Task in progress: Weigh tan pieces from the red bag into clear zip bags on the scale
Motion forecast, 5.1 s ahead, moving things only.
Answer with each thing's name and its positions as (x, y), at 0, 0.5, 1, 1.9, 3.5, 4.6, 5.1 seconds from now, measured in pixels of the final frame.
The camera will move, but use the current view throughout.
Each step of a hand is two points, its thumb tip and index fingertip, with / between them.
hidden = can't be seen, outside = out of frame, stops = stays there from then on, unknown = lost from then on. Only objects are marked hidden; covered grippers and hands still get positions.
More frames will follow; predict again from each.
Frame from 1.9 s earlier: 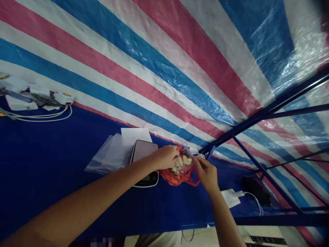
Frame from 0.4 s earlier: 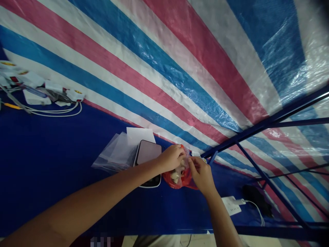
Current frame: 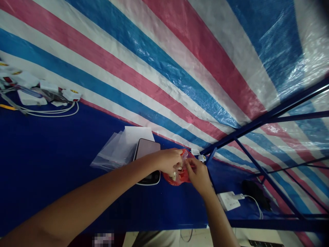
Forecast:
clear zip bag: (184, 161) (181, 160) (181, 155) (186, 151) (75, 174) (59, 203) (28, 210)
bunch of tan pieces: (177, 171) (179, 163) (180, 161) (179, 169) hidden hidden hidden
left hand: (175, 170)/(174, 170) (178, 156)/(179, 159) (181, 148)/(182, 148) (181, 142)/(182, 140) (55, 167)/(56, 159) (7, 210)/(30, 180) (12, 202)/(30, 179)
right hand: (187, 162)/(185, 166) (181, 163)/(181, 164) (186, 156)/(184, 159) (200, 145)/(201, 147) unknown

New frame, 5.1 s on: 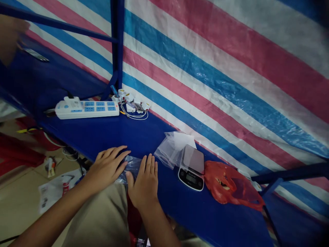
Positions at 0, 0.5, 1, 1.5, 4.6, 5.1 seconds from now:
clear zip bag: (131, 169) (134, 167) (134, 163) (133, 160) (146, 118) (146, 118)
clear zip bag: hidden hidden hidden hidden (175, 136) (158, 137)
left hand: (127, 162)/(131, 152) (126, 155)/(130, 147) (128, 150)/(130, 143) (130, 142)/(130, 136) (165, 133)/(171, 131) (147, 135)/(149, 138)
right hand: (128, 173)/(145, 157) (134, 189)/(150, 166) (136, 202)/(145, 176) (131, 202)/(138, 177) unknown

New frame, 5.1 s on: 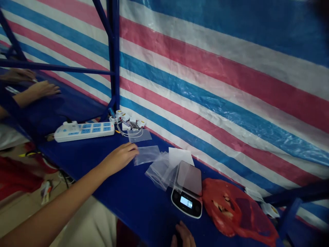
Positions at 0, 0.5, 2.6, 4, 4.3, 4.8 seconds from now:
clear zip bag: (147, 155) (123, 171) (137, 131) (139, 134) stops
clear zip bag: hidden hidden hidden (131, 160) (121, 165) (119, 167)
left hand: (137, 154)/(140, 157) (116, 168)/(120, 156) (134, 130)/(127, 125) (114, 172)/(122, 160) (111, 173)/(115, 159) (101, 165)/(100, 158)

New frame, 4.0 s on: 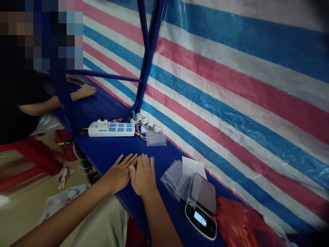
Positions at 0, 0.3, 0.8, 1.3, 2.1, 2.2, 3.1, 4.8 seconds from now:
clear zip bag: (150, 163) (139, 166) (139, 167) (151, 158) (159, 138) stops
clear zip bag: (191, 187) (191, 187) (191, 187) (191, 187) (191, 187) (191, 188) (142, 167) (145, 164)
left hand: (134, 172)/(141, 162) (131, 173)/(135, 160) (126, 163)/(124, 156) (144, 151)/(141, 149) (182, 189)/(183, 183) (185, 201)/(190, 196) (136, 165)/(140, 157) (136, 160)/(134, 153)
right hand: (133, 167)/(138, 156) (136, 166)/(150, 158) (158, 200)/(159, 188) (190, 231)/(188, 224) (194, 231)/(185, 227) (195, 232)/(185, 227) (192, 233)/(182, 230) (189, 232)/(180, 231)

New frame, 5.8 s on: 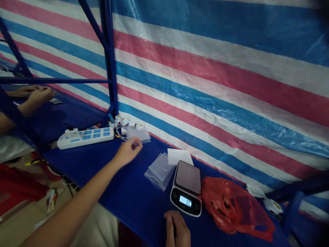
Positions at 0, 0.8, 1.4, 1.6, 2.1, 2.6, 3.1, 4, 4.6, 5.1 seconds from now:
clear zip bag: (161, 169) (159, 150) (140, 136) stops
clear zip bag: hidden (160, 173) (160, 173) (164, 173) (153, 174) (153, 171) (153, 171) (149, 169) stops
left hand: (142, 145)/(141, 141) (152, 149)/(155, 153) (143, 151)/(149, 147) (154, 182)/(161, 179) (139, 185)/(145, 185) (139, 207)/(148, 184) (136, 185)/(140, 171) (132, 178)/(137, 177) stops
right hand: (170, 216)/(163, 218) (169, 216)/(163, 219) (169, 217)/(163, 220) (170, 217)/(163, 221) (169, 219)/(162, 222) (140, 193)/(140, 177) (145, 190)/(142, 181) (150, 189)/(146, 185) (150, 184)/(147, 182) (151, 187)/(148, 183)

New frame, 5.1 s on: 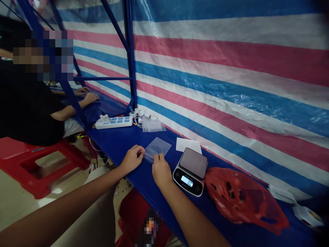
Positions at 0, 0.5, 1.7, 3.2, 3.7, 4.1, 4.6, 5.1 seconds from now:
right hand: (157, 163)/(154, 159) (160, 163)/(156, 157) (159, 162)/(157, 156) (161, 163)/(155, 155) (160, 162)/(156, 153) (160, 162)/(160, 154) stops

